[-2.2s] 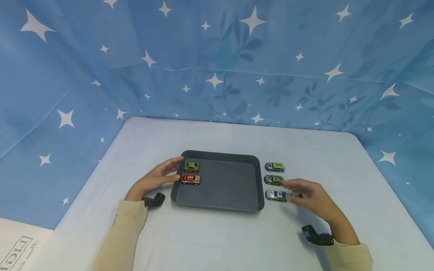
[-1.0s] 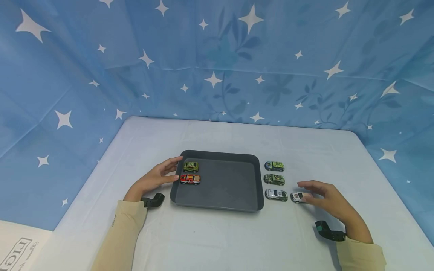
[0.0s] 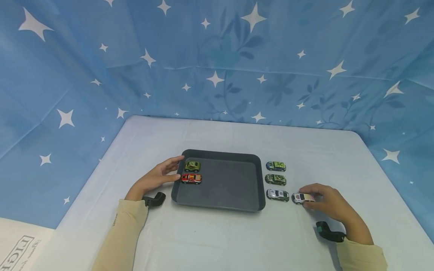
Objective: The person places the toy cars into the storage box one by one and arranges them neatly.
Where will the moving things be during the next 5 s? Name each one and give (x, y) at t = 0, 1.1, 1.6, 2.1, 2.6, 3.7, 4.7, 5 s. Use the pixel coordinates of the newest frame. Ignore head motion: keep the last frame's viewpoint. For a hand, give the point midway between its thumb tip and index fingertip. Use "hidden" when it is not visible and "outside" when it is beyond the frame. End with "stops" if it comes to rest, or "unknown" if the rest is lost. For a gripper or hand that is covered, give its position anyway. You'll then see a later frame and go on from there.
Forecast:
white toy car with pink pattern: (303, 198) (296, 195) (290, 194) (280, 192) (267, 190) (246, 191) (226, 191) (222, 191)
right hand: (306, 200) (297, 199) (290, 197) (281, 196) (268, 193) (248, 194) (228, 194) (223, 193)

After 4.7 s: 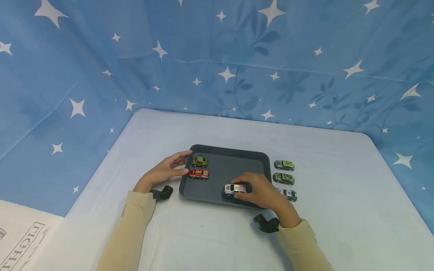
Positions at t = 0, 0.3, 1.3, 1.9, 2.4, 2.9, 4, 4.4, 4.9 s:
white toy car with pink pattern: (235, 189) (231, 188) (220, 188) (213, 186) (207, 187) (202, 188) (197, 186) stops
right hand: (236, 191) (232, 190) (222, 191) (214, 189) (209, 190) (204, 190) (201, 187) (206, 189) (215, 189)

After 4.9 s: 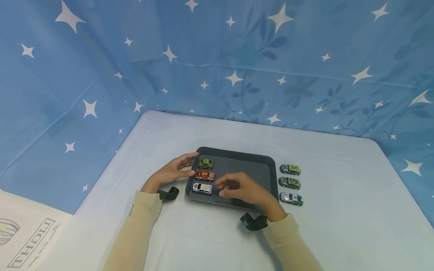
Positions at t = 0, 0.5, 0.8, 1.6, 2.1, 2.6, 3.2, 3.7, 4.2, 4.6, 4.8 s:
right hand: (221, 191) (237, 191) (245, 189) (265, 180) (276, 175) (284, 171) (293, 167) (297, 165) (297, 168) stops

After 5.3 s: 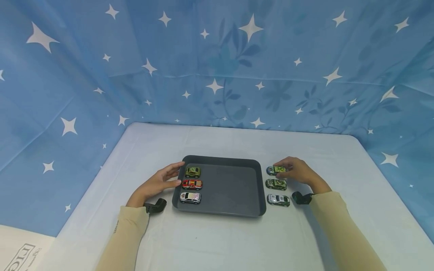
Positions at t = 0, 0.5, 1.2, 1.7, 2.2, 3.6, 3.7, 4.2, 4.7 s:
lime green and blue toy car: (276, 170) (277, 171) (277, 168) (273, 168) (268, 168) (248, 169) (246, 169) (239, 170) (232, 170)
right hand: (279, 172) (281, 172) (280, 170) (276, 171) (270, 171) (251, 172) (249, 172) (242, 173) (235, 173)

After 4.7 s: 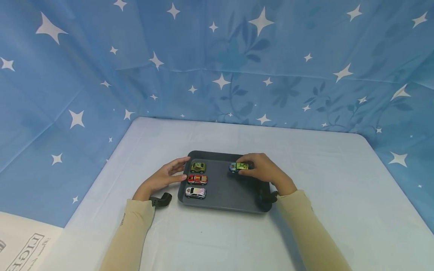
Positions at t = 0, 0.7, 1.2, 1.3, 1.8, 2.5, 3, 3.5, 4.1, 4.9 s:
lime green and blue toy car: (239, 167) (231, 167) (228, 166) stops
right hand: (241, 169) (233, 169) (229, 168) (228, 168) (227, 168) (227, 169) (227, 169) (234, 168) (242, 170) (253, 172)

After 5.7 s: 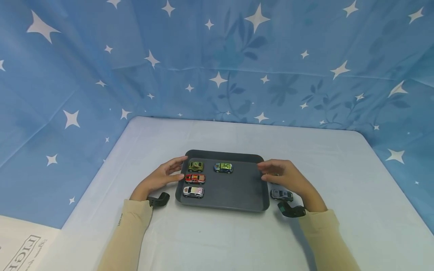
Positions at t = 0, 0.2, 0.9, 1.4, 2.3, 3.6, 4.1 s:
right hand: (264, 172) (267, 173) (276, 172) (283, 171) (285, 175) (284, 182) (287, 181)

